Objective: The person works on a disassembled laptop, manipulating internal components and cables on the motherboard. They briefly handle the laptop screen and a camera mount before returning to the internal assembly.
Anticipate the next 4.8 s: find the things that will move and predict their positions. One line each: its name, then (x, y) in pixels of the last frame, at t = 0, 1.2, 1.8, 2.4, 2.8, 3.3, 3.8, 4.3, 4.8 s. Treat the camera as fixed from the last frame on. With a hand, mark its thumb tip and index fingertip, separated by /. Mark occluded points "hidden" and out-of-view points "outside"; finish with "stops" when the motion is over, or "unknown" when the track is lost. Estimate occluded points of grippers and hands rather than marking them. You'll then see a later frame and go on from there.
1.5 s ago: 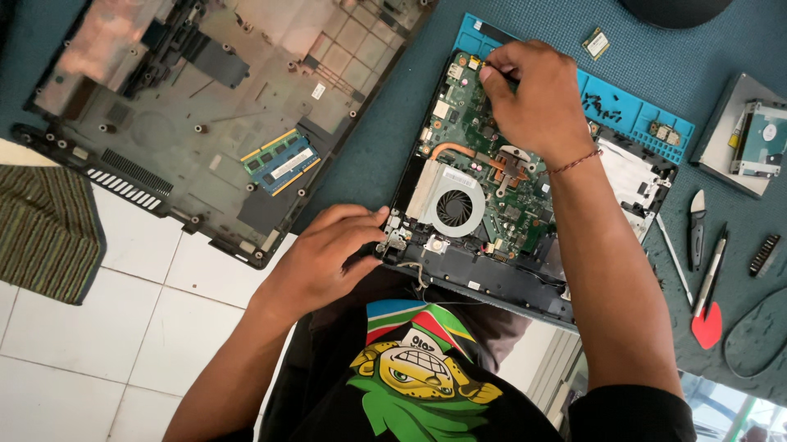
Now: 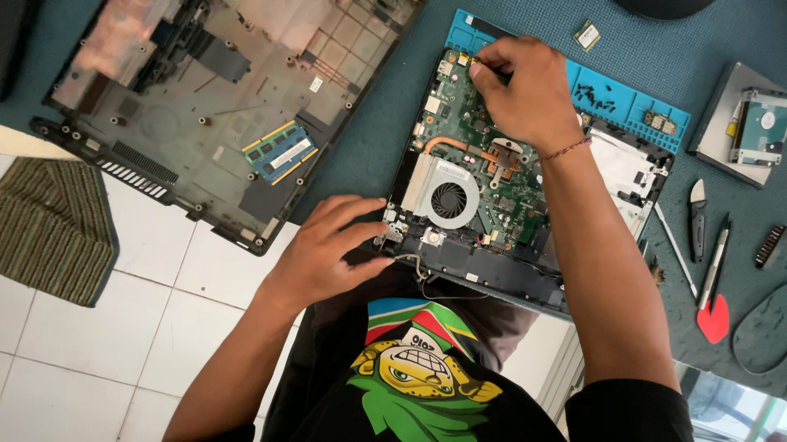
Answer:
left hand: (391, 256)/(384, 229) (391, 261)/(391, 231) (364, 237)/(381, 209) (390, 232)/(389, 196) (395, 227)/(391, 197) (394, 229)/(391, 200) (391, 232)/(391, 200) (375, 258)/(386, 223) (373, 251)/(385, 221)
right hand: (474, 67)/(475, 67) (475, 65)/(477, 63) (478, 162)/(483, 142) (410, 244)/(404, 243) (404, 236)/(409, 250) (406, 242)/(408, 247) (415, 242)/(411, 238) (496, 129)/(524, 73) (508, 78)/(502, 67)

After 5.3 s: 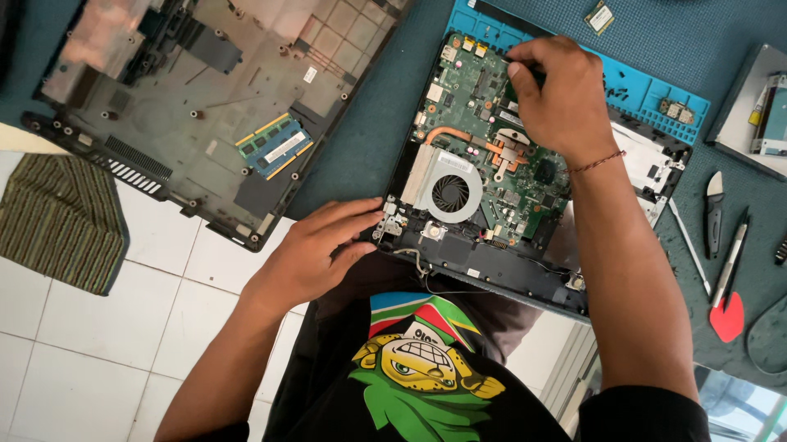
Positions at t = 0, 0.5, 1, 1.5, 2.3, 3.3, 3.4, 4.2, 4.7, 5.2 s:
left hand: (372, 244)/(382, 217) (382, 250)/(380, 222) (382, 240)/(382, 214) (397, 230)/(385, 195) (392, 228)/(383, 201) (372, 237)/(380, 221) (371, 240)/(378, 224) (374, 239)/(377, 222) (369, 236)/(378, 222) (368, 239)/(384, 222)
right hand: (513, 66)/(509, 54) (512, 68)/(507, 58) (455, 209)/(457, 203) (397, 255)/(397, 246) (399, 255)/(403, 246) (397, 251)/(401, 240) (398, 252)/(400, 240) (390, 250)/(395, 242) (389, 249)/(394, 241) (379, 247)/(392, 227)

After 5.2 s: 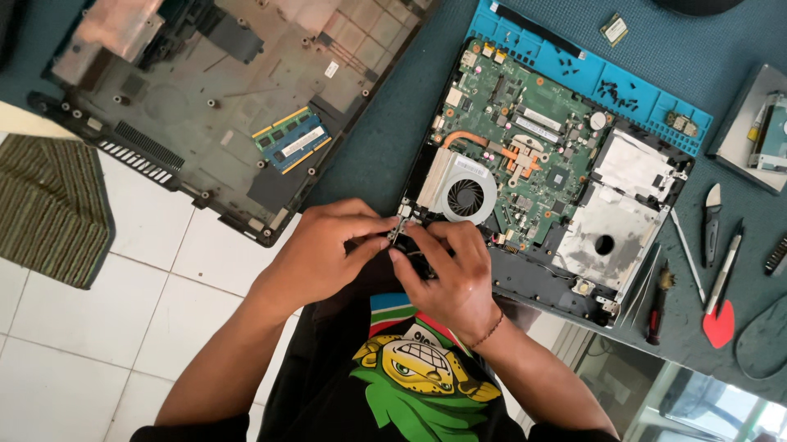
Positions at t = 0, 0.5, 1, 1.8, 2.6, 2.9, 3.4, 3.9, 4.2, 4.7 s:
left hand: (384, 237)/(400, 220) (391, 235)/(397, 227) (388, 235)/(395, 211) (388, 232)/(393, 219) (381, 230)/(390, 221) (376, 233)/(390, 212) (392, 236)/(389, 224) (388, 242)/(392, 236) stops
right hand: (396, 245)/(409, 226) (395, 246)/(407, 230) (402, 251)/(408, 241) (406, 251)/(410, 238) (392, 240)/(407, 227) (423, 238)/(430, 232) (396, 248)/(406, 237) (402, 248)/(404, 233) (405, 249)/(405, 233) (405, 250)/(416, 238)

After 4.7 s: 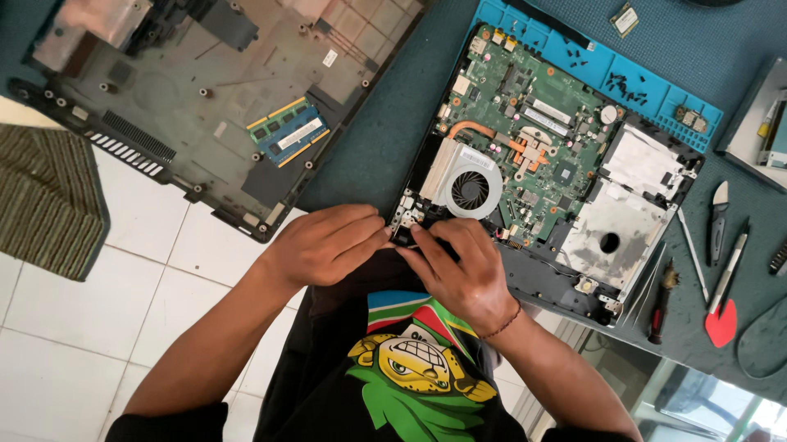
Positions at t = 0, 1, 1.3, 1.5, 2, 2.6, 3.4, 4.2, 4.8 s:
opened laptop with exposed motherboard: (547, 179) (547, 179) (547, 179) (547, 179) (547, 179) (547, 179) (562, 167) (575, 168) (574, 166)
left hand: (391, 227)/(390, 227) (409, 263)/(386, 244) (409, 224)/(409, 174) (405, 221)/(410, 166) (407, 217)/(414, 156) (419, 225)/(408, 172) (402, 255)/(405, 215) (401, 236)/(405, 222) (403, 235)/(404, 234)
right hand: (405, 245)/(415, 232) (427, 253)/(441, 236) (499, 224)/(523, 188) (481, 229)/(508, 178) (454, 228)/(495, 155) (637, 260)/(688, 242) (640, 260)/(671, 258) (640, 263)/(680, 262) (638, 263)/(684, 261)

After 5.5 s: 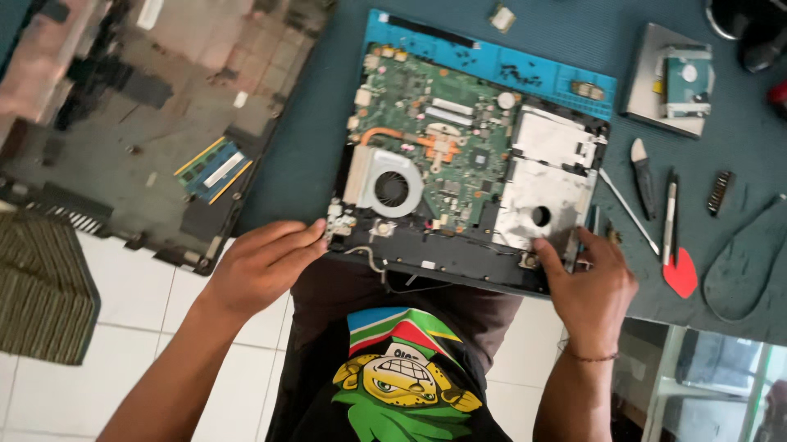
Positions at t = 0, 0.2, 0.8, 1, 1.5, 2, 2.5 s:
left hand: (325, 235)/(322, 238) (348, 262)/(335, 244) (341, 189)/(336, 164) (340, 180)/(336, 157) (352, 186)/(342, 160) (351, 190)/(340, 170) (327, 223)/(334, 195)
right hand: (532, 245)/(579, 230) (538, 243)/(583, 230) (546, 244)/(581, 227) (550, 242)/(583, 222) (553, 234)/(586, 213) (539, 211)/(588, 187) (383, 244)/(390, 232)

